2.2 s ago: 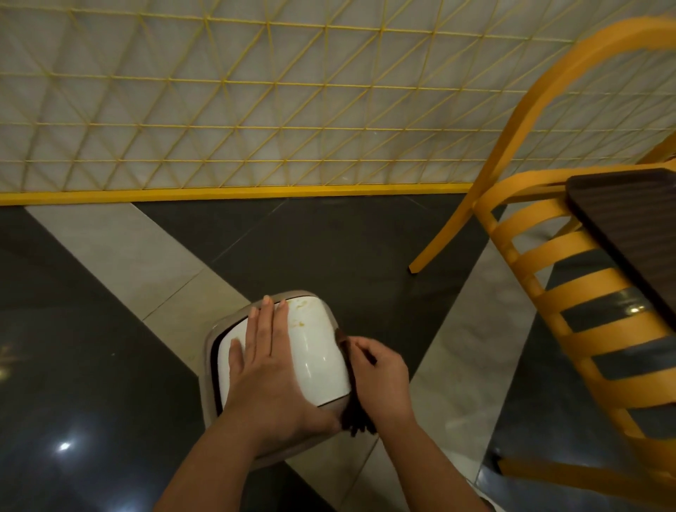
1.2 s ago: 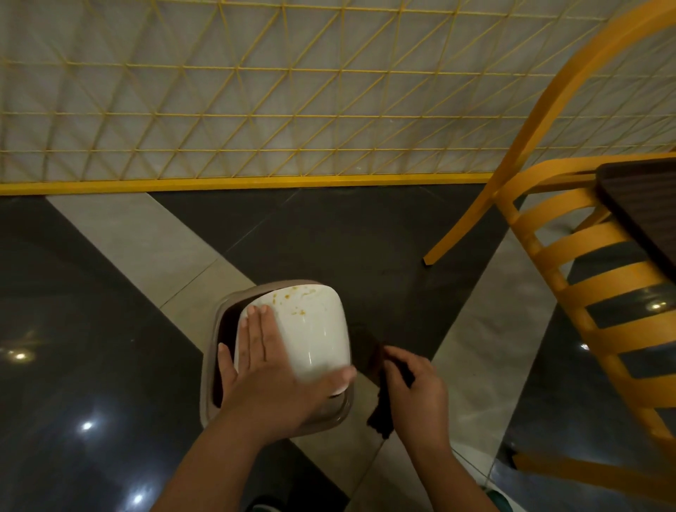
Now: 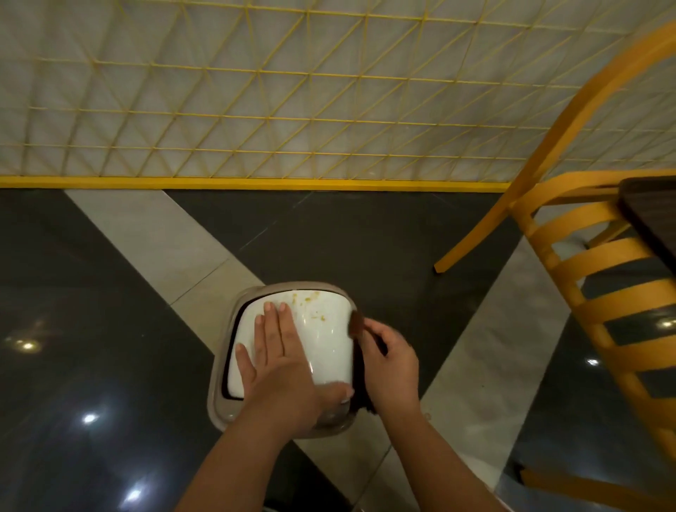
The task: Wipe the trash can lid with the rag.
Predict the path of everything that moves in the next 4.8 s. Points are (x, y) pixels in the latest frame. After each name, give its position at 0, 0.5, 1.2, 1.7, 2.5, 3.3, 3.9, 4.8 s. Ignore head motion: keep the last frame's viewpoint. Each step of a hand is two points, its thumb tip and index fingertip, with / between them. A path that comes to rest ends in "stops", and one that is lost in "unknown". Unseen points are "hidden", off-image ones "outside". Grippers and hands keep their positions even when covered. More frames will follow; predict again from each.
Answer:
dark brown rag: (358, 361) (362, 331) (331, 362) (313, 357) (310, 320) (298, 325) (332, 290) (322, 317)
left hand: (351, 380)/(275, 299) (351, 380)/(279, 298) (338, 383)/(257, 315) (335, 373)/(256, 312) (334, 385)/(263, 305) (309, 388)/(234, 310) (311, 389)/(234, 308) (266, 329)/(217, 312)
right hand: (360, 328)/(355, 317) (364, 317)/(361, 305) (342, 368)/(337, 344) (326, 366)/(314, 350) (320, 333)/(312, 316) (311, 344)/(299, 322) (342, 277)/(334, 266) (334, 314)/(324, 301)

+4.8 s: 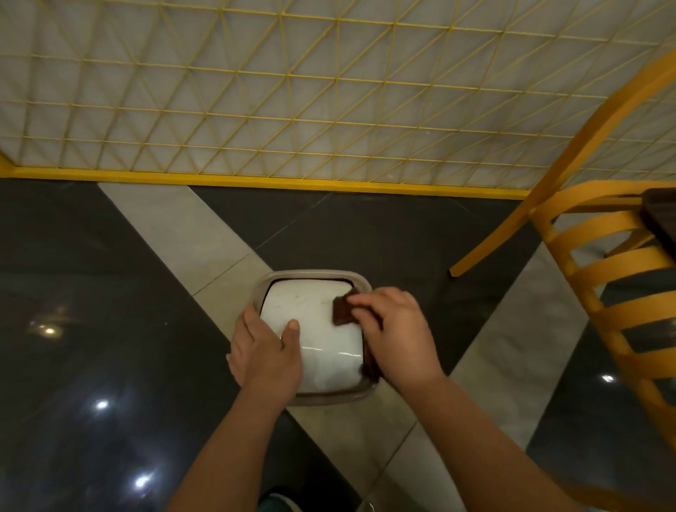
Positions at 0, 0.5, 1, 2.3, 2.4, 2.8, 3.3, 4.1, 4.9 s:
dark brown rag: (345, 310) (375, 323) (368, 365) (432, 413) (435, 401) (392, 342) (389, 332) (344, 329) (371, 384)
small taupe trash can with white swing lid: (314, 336) (339, 349) (349, 364) (363, 364) (360, 364) (353, 361) (351, 358) (346, 359) (361, 351)
left hand: (291, 319)/(246, 301) (323, 322)/(288, 288) (318, 321)/(282, 295) (320, 312)/(289, 285) (318, 327)/(289, 302) (321, 339)/(290, 312) (319, 335)/(297, 308) stops
right hand: (356, 307)/(347, 295) (386, 324)/(379, 311) (379, 376)/(370, 358) (438, 379)/(434, 362) (441, 374)/(439, 350) (400, 342)/(391, 328) (396, 332)/(389, 320) (356, 333)/(346, 320) (381, 401)/(372, 379)

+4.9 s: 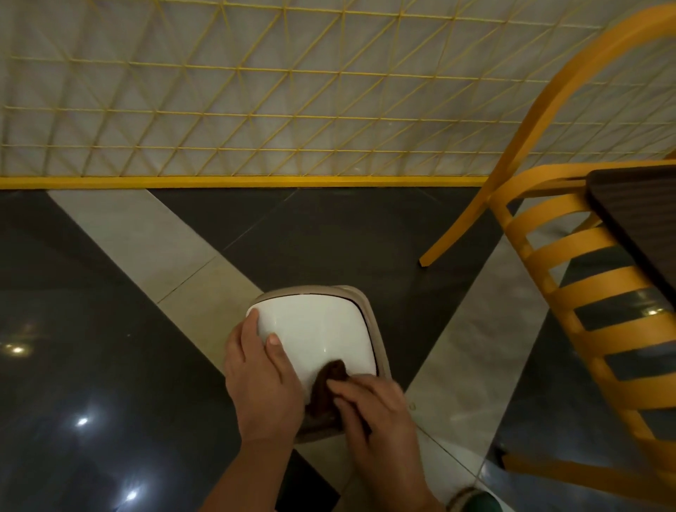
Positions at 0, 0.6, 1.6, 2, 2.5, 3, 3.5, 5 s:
dark brown rag: (326, 385) (385, 378) (269, 351) (286, 320) (325, 287) (348, 284) (371, 285) (397, 341)
small taupe trash can with white swing lid: (317, 352) (318, 354) (317, 346) (313, 350) (325, 357) (321, 362) (327, 350) (336, 362)
left hand: (272, 335)/(253, 312) (273, 328)/(257, 305) (310, 389)/(252, 318) (308, 385)/(254, 311) (306, 382)/(255, 297) (318, 344)/(263, 297) (316, 347)/(265, 300) (305, 325)/(278, 295)
right hand: (337, 402)/(327, 380) (391, 380)/(382, 365) (286, 365)/(273, 344) (302, 338)/(288, 322) (341, 281)/(327, 269) (269, 298)/(266, 300) (360, 264)/(349, 279) (401, 310)/(387, 300)

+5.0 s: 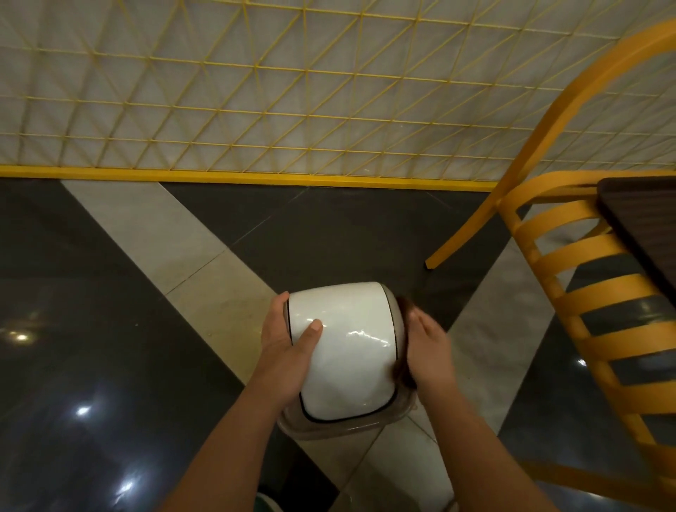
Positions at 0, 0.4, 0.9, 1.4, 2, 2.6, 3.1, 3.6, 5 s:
dark brown rag: (405, 338) (407, 436) (354, 419) (378, 334) (404, 327) (406, 406) (388, 329) (387, 328) (403, 294)
small taupe trash can with white swing lid: (344, 356) (343, 356) (342, 357) (339, 357) (343, 356) (346, 360) (332, 347) (330, 347) (337, 320)
left hand: (316, 318)/(289, 289) (315, 316)/(289, 287) (314, 315)/(291, 285) (316, 316)/(293, 283) (316, 315)/(292, 283) (321, 315)/(299, 283) (292, 300)/(265, 272) (283, 302)/(273, 283) (371, 273)/(366, 262)
right hand: (410, 307)/(396, 298) (409, 425)/(402, 399) (343, 431)/(350, 419) (384, 344)/(386, 316) (411, 306)/(390, 308) (422, 389)/(416, 366) (399, 313)/(402, 292) (398, 317)/(404, 294) (396, 302)/(422, 257)

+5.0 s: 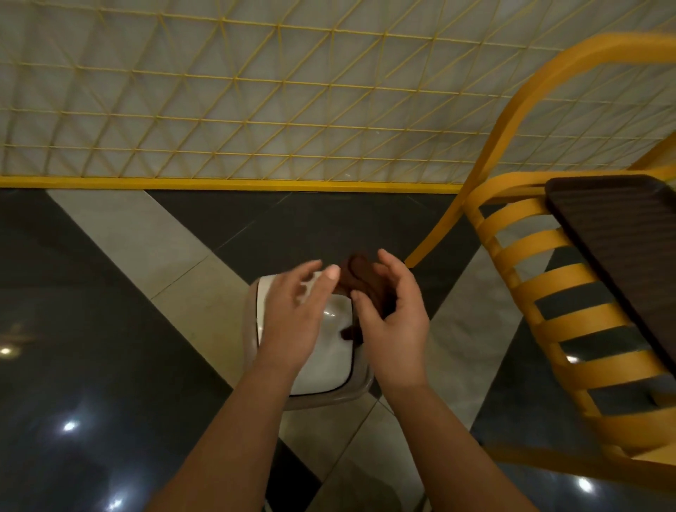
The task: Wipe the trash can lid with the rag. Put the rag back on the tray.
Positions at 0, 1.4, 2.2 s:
dark brown rag: (363, 285) outside (660, 291)
left hand: (331, 265)/(329, 257) (663, 197)/outside (649, 281)/(659, 255)
right hand: (357, 293)/(379, 251) outside outside

